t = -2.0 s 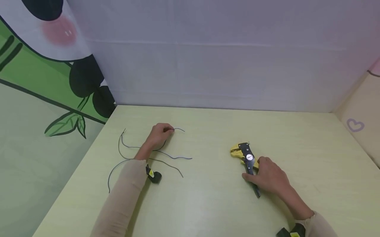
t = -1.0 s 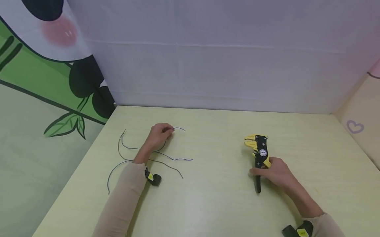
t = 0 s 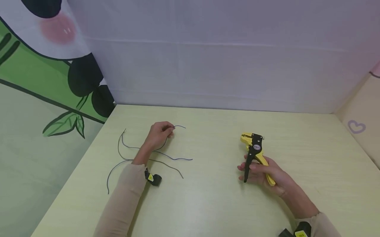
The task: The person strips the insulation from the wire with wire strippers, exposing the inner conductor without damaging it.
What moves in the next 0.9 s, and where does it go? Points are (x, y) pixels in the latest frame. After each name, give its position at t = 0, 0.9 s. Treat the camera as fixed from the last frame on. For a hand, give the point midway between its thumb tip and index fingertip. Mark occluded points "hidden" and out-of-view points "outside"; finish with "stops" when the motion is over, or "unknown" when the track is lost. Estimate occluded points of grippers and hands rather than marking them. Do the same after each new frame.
right hand: (241, 161) (240, 153)

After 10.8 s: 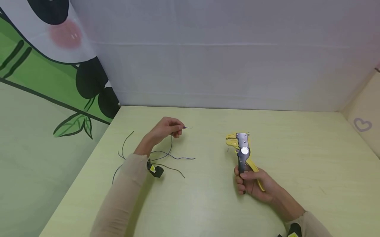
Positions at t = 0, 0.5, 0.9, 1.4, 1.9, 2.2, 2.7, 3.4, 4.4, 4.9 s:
thin blue wire: (159, 158) (162, 156) (161, 157) (172, 141) stops
thin blue wire: (153, 152) (153, 152) (153, 152) (153, 152) (153, 152) (153, 152) (153, 152) (153, 152) (146, 157) (149, 158)
left hand: (178, 128) (178, 130) (178, 131) (174, 124) (177, 135) (177, 142) (178, 149) (178, 155) (179, 158) (179, 159)

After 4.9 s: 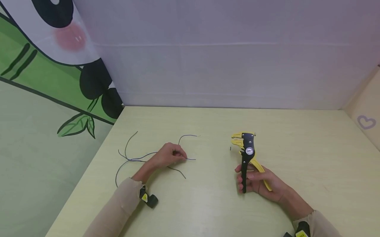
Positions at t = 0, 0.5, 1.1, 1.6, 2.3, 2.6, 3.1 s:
yellow and black wire stripper: (249, 155) (249, 155) (249, 155) (249, 155) (249, 155) (249, 155) (240, 154)
thin blue wire: (151, 153) (150, 155) (142, 157) (125, 159) (111, 162) (118, 163) (106, 164)
left hand: (181, 159) (180, 158) (179, 156) (178, 152) (178, 148) (180, 147) (181, 145)
right hand: (236, 173) (236, 173) (236, 173) (236, 174) (236, 174) (236, 175) (228, 175)

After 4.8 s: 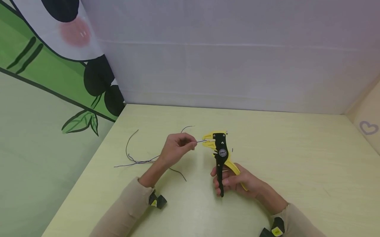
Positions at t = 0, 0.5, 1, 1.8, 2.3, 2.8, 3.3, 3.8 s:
yellow and black wire stripper: (222, 156) (222, 155) (222, 155) (223, 156) (224, 156) (227, 155) (227, 155) (238, 151)
right hand: (213, 177) (213, 177) (213, 177) (214, 179) (215, 180) (216, 178) (217, 178) (227, 174)

